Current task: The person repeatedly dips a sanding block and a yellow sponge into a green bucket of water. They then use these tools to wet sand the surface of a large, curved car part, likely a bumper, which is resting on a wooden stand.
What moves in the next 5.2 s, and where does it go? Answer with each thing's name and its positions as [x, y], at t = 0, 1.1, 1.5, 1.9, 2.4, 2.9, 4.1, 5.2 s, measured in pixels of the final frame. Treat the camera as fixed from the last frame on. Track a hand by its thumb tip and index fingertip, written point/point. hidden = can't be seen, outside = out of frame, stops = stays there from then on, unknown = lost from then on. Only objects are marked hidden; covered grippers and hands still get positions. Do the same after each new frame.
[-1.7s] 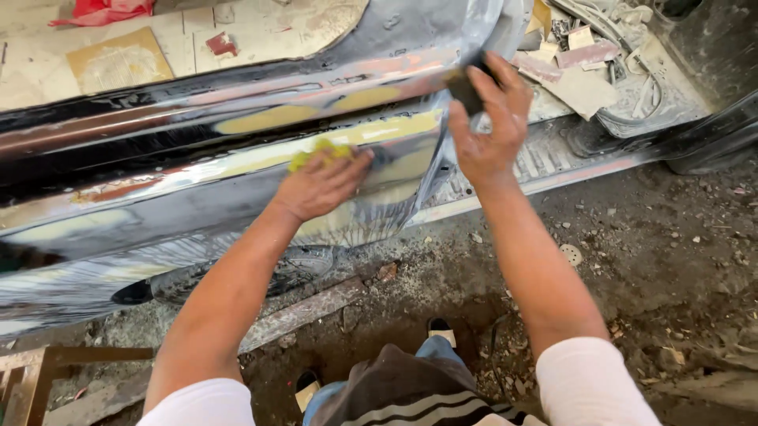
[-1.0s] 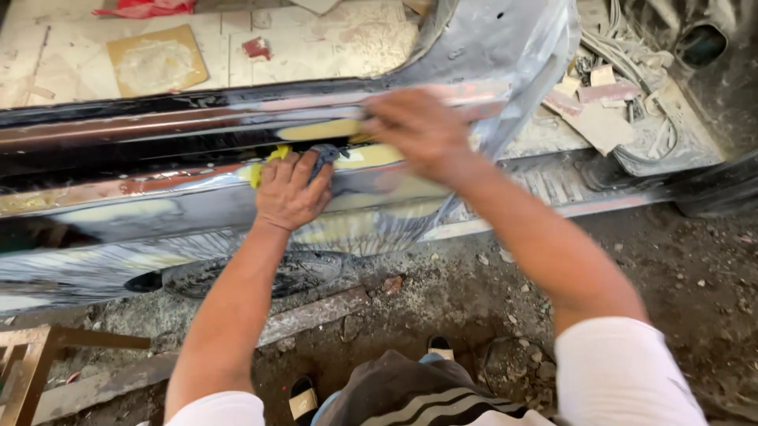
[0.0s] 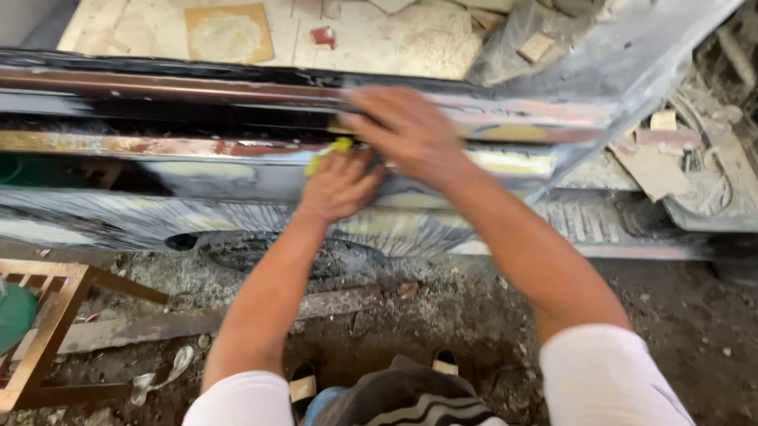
black and yellow sanding block: [351, 121] [361, 128] [460, 150] [463, 158] [466, 159] [467, 158] [509, 163] [316, 165]
yellow and gray sponge cloth: [343, 159] [339, 164] [317, 108] [553, 107] [343, 88] [568, 114] [260, 150] [256, 147]
left hand: [369, 186]/[378, 167] [374, 174]/[371, 149] [351, 126]/[344, 111] [597, 129]/[602, 117] [404, 96]/[392, 92] [603, 147]/[610, 136] [299, 151]/[276, 133] [289, 157]/[270, 134]
right hand: [369, 132]/[349, 116] [381, 133]/[359, 119] [461, 172]/[456, 162] [468, 194]/[473, 175] [467, 180]/[469, 166] [465, 190]/[472, 163] [515, 176]/[501, 165] [346, 179]/[311, 165]

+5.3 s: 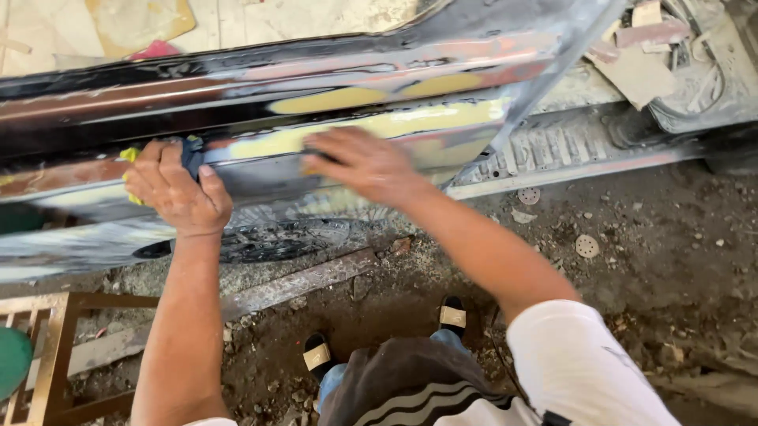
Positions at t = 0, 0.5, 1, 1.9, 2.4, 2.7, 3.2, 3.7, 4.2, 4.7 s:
black and yellow sanding block: [316, 159] [350, 147] [456, 155] [307, 198] [445, 160] [298, 177] [359, 153] [498, 120] [525, 114] [524, 99]
yellow and gray sponge cloth: [166, 163] [227, 155] [221, 158] [219, 155] [222, 158] [219, 159] [222, 159] [231, 158] [463, 134] [463, 131]
left hand: [206, 167]/[180, 138] [267, 159]/[248, 136] [265, 159]/[245, 137] [264, 160]/[242, 138] [266, 160]/[245, 139] [266, 161]/[245, 140] [265, 161]/[245, 139] [278, 159]/[261, 140] [475, 160]/[503, 135] [474, 162]/[504, 144]
right hand: [335, 166]/[306, 157] [371, 156]/[342, 145] [462, 162]/[447, 153] [337, 207]/[316, 204] [476, 142]/[440, 148] [339, 171]/[302, 176] [370, 159]/[354, 150] [492, 141]/[489, 123] [519, 123]/[545, 106] [528, 105]/[542, 87]

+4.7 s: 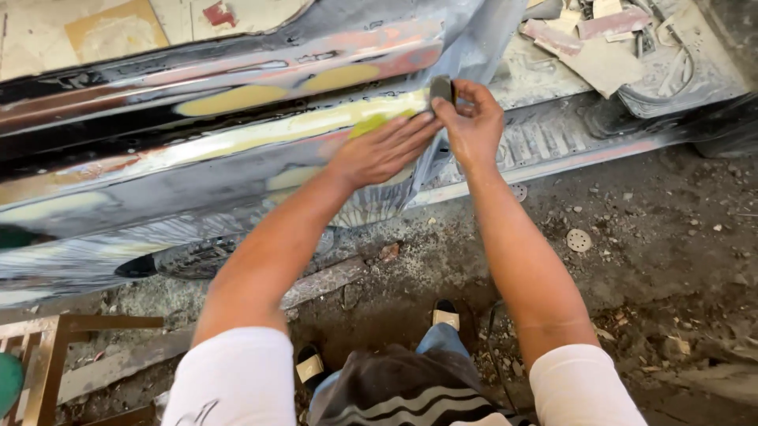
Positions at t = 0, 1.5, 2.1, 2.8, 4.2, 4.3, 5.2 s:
black and yellow sanding block: [442, 93] [387, 126] [211, 168] [288, 150] [220, 174] [220, 172] [315, 120]
yellow and gray sponge cloth: [388, 128] [294, 145] [44, 193] [133, 168] [169, 171] [140, 177] [72, 180]
left hand: [404, 157]/[429, 137] [320, 164]/[324, 147] [84, 183]/[55, 175] [169, 165]/[141, 155] [198, 180]/[175, 161] [176, 182]/[152, 164] [114, 187]/[90, 167]
right hand: [444, 98]/[458, 81] [387, 146]/[385, 121] [250, 173]/[209, 164] [308, 157]/[288, 148] [263, 173]/[223, 163] [264, 173]/[225, 164] [319, 136]/[302, 124]

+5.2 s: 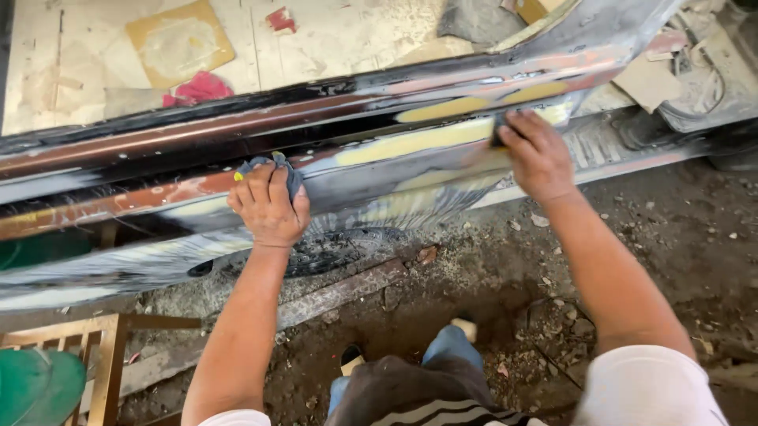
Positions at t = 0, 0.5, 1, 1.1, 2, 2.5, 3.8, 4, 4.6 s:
black and yellow sanding block: [503, 129] [372, 179] [421, 176] [361, 188] [420, 177] [354, 193] [565, 100] [436, 124] [394, 138]
yellow and gray sponge cloth: [268, 179] [285, 177] [310, 187] [310, 181] [310, 186] [307, 181] [315, 183] stops
left hand: [304, 186]/[284, 166] [317, 187]/[297, 167] [343, 188]/[322, 171] [344, 188]/[323, 171] [343, 191]/[323, 171] [341, 189]/[321, 168] [344, 180]/[323, 167] [348, 184]/[330, 167] [349, 183]/[330, 166]
right hand: [499, 143]/[493, 132] [393, 180]/[373, 174] [431, 179]/[418, 169] [391, 195]/[366, 181] [431, 184]/[414, 176] [384, 194]/[360, 187] [569, 112]/[564, 98] [462, 131]/[449, 116] [417, 148]/[402, 135]

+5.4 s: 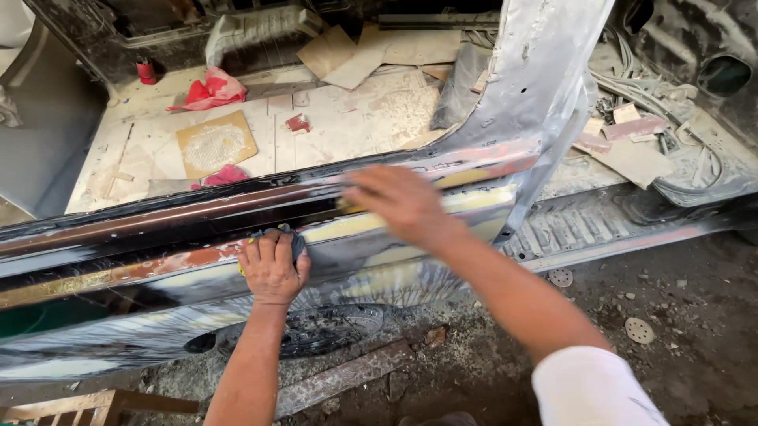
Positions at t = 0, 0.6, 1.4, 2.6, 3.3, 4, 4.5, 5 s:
black and yellow sanding block: [352, 195] [258, 211] [375, 189] [522, 176] [260, 219] [266, 255] [483, 202] [492, 199]
yellow and gray sponge cloth: [272, 247] [272, 250] [276, 246] [276, 192] [146, 218] [182, 260] [384, 220] [408, 215]
left hand: [303, 247]/[287, 232] [307, 248]/[290, 228] [299, 249]/[286, 232] [301, 208]/[325, 192] [173, 230]/[149, 205] [212, 270]/[194, 254] [400, 236]/[408, 214] [423, 233]/[436, 213]
right hand: [371, 196]/[352, 189] [291, 215]/[269, 202] [385, 190]/[371, 183] [522, 194]/[528, 172] [289, 215]/[256, 207] [294, 262]/[266, 254] [477, 218]/[480, 200] [490, 209]/[502, 189]

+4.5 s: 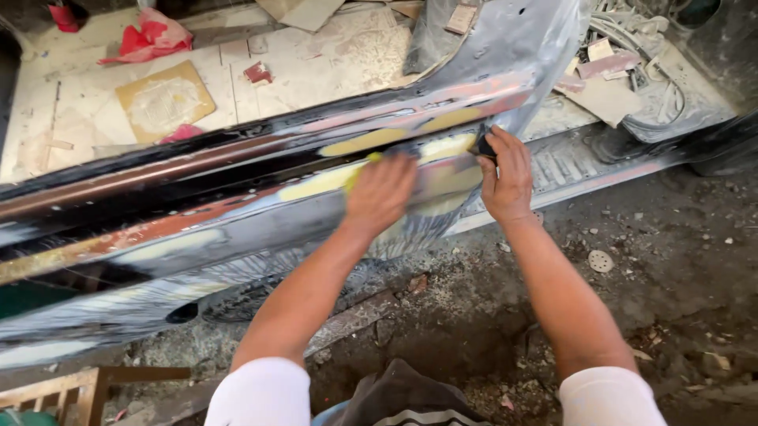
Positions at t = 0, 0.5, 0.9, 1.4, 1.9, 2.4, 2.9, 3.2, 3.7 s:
black and yellow sanding block: [486, 142] [495, 139] [399, 172] [150, 249] [257, 216] [194, 241] [330, 202] [316, 198] [149, 279]
yellow and gray sponge cloth: [383, 167] [408, 160] [162, 236] [39, 276] [12, 278] [102, 261] [215, 229] [246, 218] outside
left hand: [401, 183]/[408, 159] [424, 179]/[438, 157] [196, 241]/[174, 227] [76, 272]/[44, 264] [51, 280]/[19, 269] [141, 275]/[116, 254] [245, 239]/[243, 218] [271, 240]/[273, 215] [9, 421]/outside
right hand: [479, 160]/[483, 140] [493, 149]/[505, 128] [406, 188]/[398, 171] [182, 253]/[146, 246] [268, 221]/[247, 214] [219, 250]/[188, 242] [341, 213]/[327, 197] [325, 211]/[310, 198] [160, 293]/[143, 278]

